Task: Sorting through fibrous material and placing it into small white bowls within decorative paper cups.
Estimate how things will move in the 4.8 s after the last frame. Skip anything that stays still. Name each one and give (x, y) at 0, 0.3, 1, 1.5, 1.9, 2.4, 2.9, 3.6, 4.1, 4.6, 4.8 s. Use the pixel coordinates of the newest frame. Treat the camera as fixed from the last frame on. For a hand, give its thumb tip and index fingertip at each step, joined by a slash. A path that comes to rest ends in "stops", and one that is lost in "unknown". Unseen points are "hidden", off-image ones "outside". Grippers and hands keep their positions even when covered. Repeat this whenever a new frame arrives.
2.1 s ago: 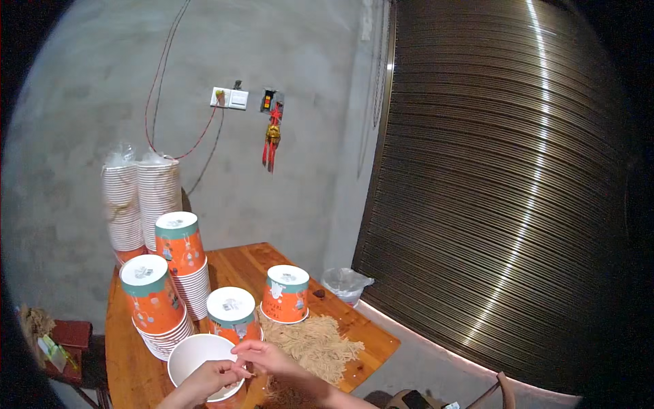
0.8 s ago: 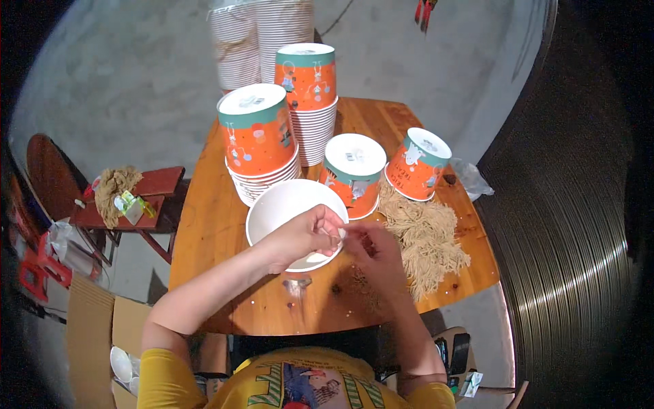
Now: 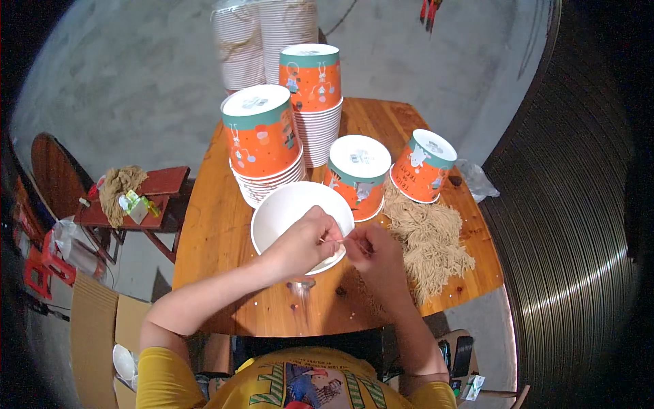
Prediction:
piece of tan twine: (339, 241) (342, 241) (347, 239) (345, 239) (346, 242) (346, 242) (346, 249) (344, 253) stops
left hand: (336, 247)/(332, 244) (335, 245)/(332, 242) (341, 245)/(340, 225) (344, 248)/(345, 232) (335, 242)/(335, 241) (338, 243)/(337, 243) (337, 237)/(333, 236) (336, 233)/(331, 235) stops
right hand: (348, 242)/(354, 239) (348, 243)/(355, 239) (353, 243)/(357, 237) (349, 245)/(354, 237) (352, 246)/(358, 240) (352, 249)/(356, 239) (357, 251)/(360, 246) (347, 259)/(354, 254) (352, 260)/(357, 254) (361, 256)/(365, 250) (359, 259)/(365, 251)

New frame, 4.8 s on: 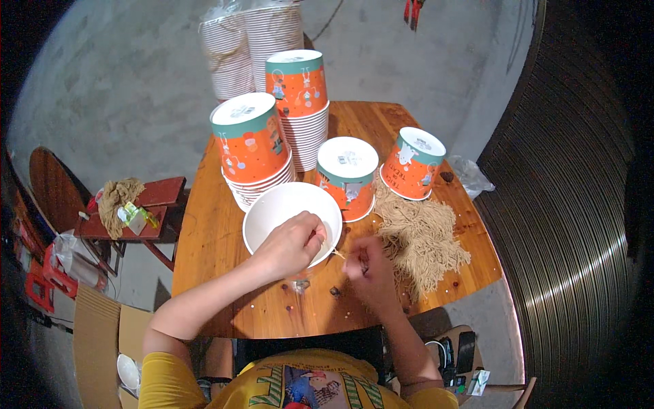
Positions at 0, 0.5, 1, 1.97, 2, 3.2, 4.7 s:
left hand: (321, 235)/(316, 236) (334, 248)/(337, 235) (336, 257)/(331, 254) stops
right hand: (350, 258)/(355, 250) (343, 260)/(348, 249) (354, 256)/(355, 253) (348, 256)/(348, 250) (348, 257)/(347, 250) (345, 260)/(348, 248) (345, 257)/(344, 259)

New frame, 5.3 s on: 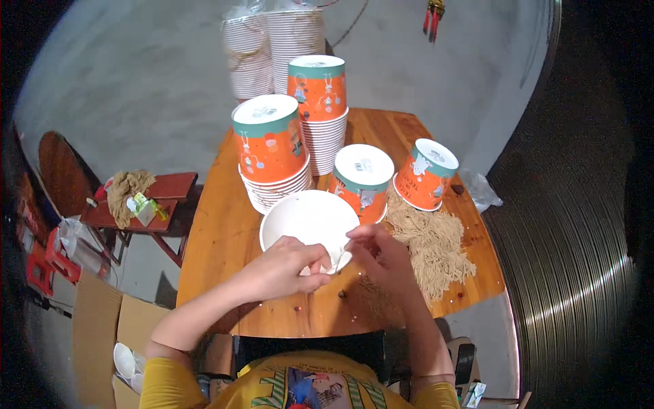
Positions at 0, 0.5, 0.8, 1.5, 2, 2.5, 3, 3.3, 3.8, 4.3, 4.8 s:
orange and teal paper bucket: (310, 230) (311, 234) (314, 247) (324, 252) (313, 235) (283, 241) (291, 236) stops
piece of tan twine: (341, 256) (329, 260) (330, 270) (329, 258) (342, 229) (326, 231) (327, 253) (336, 252) (340, 253) (324, 243) (323, 242)
left hand: (326, 280)/(322, 268) (328, 278)/(325, 270) (323, 290)/(317, 287) (326, 301)/(321, 294) (255, 244)/(263, 237) (245, 219)/(248, 217) (344, 254)/(343, 253) (333, 242)/(331, 242) (333, 243)/(329, 240) (313, 258)/(312, 254) (314, 261)/(316, 255)
right hand: (354, 248)/(351, 236) (339, 275)/(327, 266) (342, 263)/(331, 259) (336, 238)/(335, 235) (417, 229)/(411, 224) (412, 237)/(406, 238) (345, 254)/(345, 257) (351, 257)/(349, 258) (348, 261)/(353, 258) (334, 270)/(340, 269) (324, 272)/(333, 266)

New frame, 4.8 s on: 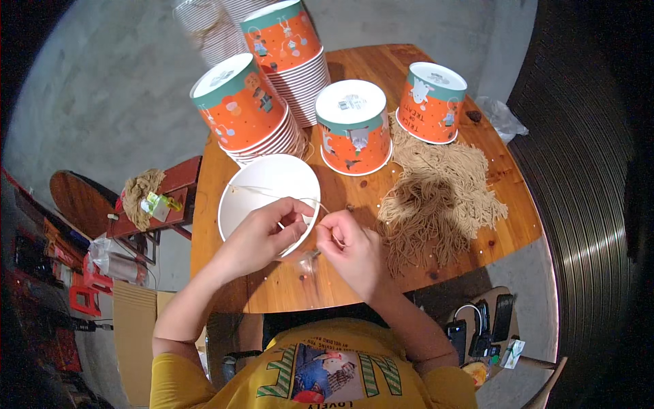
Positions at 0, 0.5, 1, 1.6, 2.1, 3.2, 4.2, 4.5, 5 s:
orange and teal paper bucket: (269, 206) (268, 206) (273, 203) (277, 203) (279, 203) (284, 202) stops
piece of tan twine: (312, 201) (313, 198) (320, 202) (335, 204) (342, 206) stops
left hand: (303, 225)/(307, 218) (297, 208)/(297, 213) (322, 194)/(325, 196) (335, 211)/(343, 210) (333, 207)/(341, 204) (336, 214)/(342, 195) (335, 212)/(331, 207) (334, 213)/(329, 210) (338, 213)/(330, 203)
right hand: (319, 235)/(327, 227) (331, 233)/(335, 222) (331, 208)/(325, 197) (333, 175)/(332, 167) (346, 216)/(353, 214) (349, 213)/(356, 207) (348, 220)/(356, 211) (349, 217)/(356, 209) (351, 210)/(356, 210)

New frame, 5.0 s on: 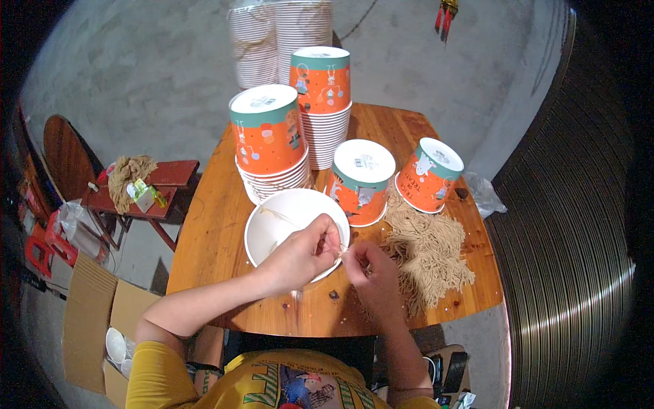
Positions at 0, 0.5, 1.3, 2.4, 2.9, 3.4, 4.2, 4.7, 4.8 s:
orange and teal paper bucket: (296, 234) (298, 236) (298, 235) (300, 235) (299, 232) (312, 237) (289, 254) (225, 109) (255, 92)
piece of tan twine: (341, 252) (340, 250) (345, 261) (344, 259) (343, 264) (339, 247) (325, 253) hidden hidden
left hand: (338, 255)/(333, 246) (337, 253)/(333, 238) (339, 258)/(336, 245) (334, 257)/(336, 244) (333, 259)/(334, 251) (307, 292)/(305, 279) (285, 282)/(286, 274) (169, 59)/(202, 53) (182, 54)/(210, 44)
right hand: (347, 255)/(351, 256) (351, 263)/(354, 259) (352, 254)/(350, 255) (346, 268)/(349, 257) (348, 273)/(353, 268) (354, 260)/(358, 253) (351, 243)/(349, 238) (310, 120)/(305, 129) (319, 108)/(316, 120)

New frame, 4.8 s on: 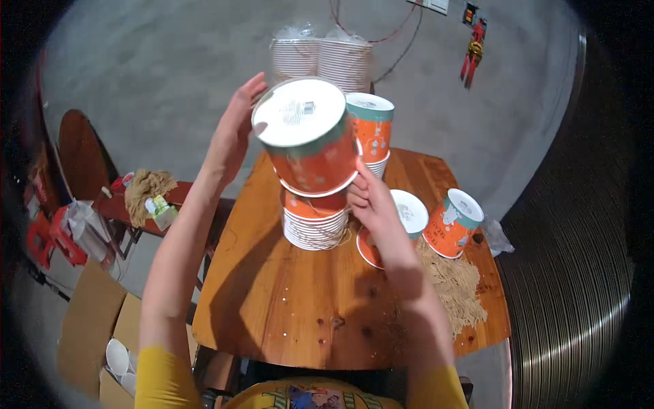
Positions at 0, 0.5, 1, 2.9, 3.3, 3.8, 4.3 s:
orange and teal paper bucket: (308, 138) (314, 166) (317, 172) stops
orange and teal paper bucket: (399, 225) (399, 225) (390, 229) (351, 261) (351, 261) (357, 261) (362, 267)
piece of tan twine: hidden hidden hidden (370, 309) (356, 322) (370, 302) (370, 278)
left hand: (244, 88)/(265, 80) (298, 150)/(291, 119) (346, 251)/(344, 248) (344, 319)/(338, 318) (356, 330)/(342, 325) (319, 273)/(327, 270) (335, 269)/(355, 258)
right hand: (362, 159)/(360, 170) (343, 216)/(337, 213) (389, 237)/(398, 214) (405, 295)/(406, 291) (363, 319)/(356, 322) (377, 303)/(375, 308) (372, 282)/(374, 282)

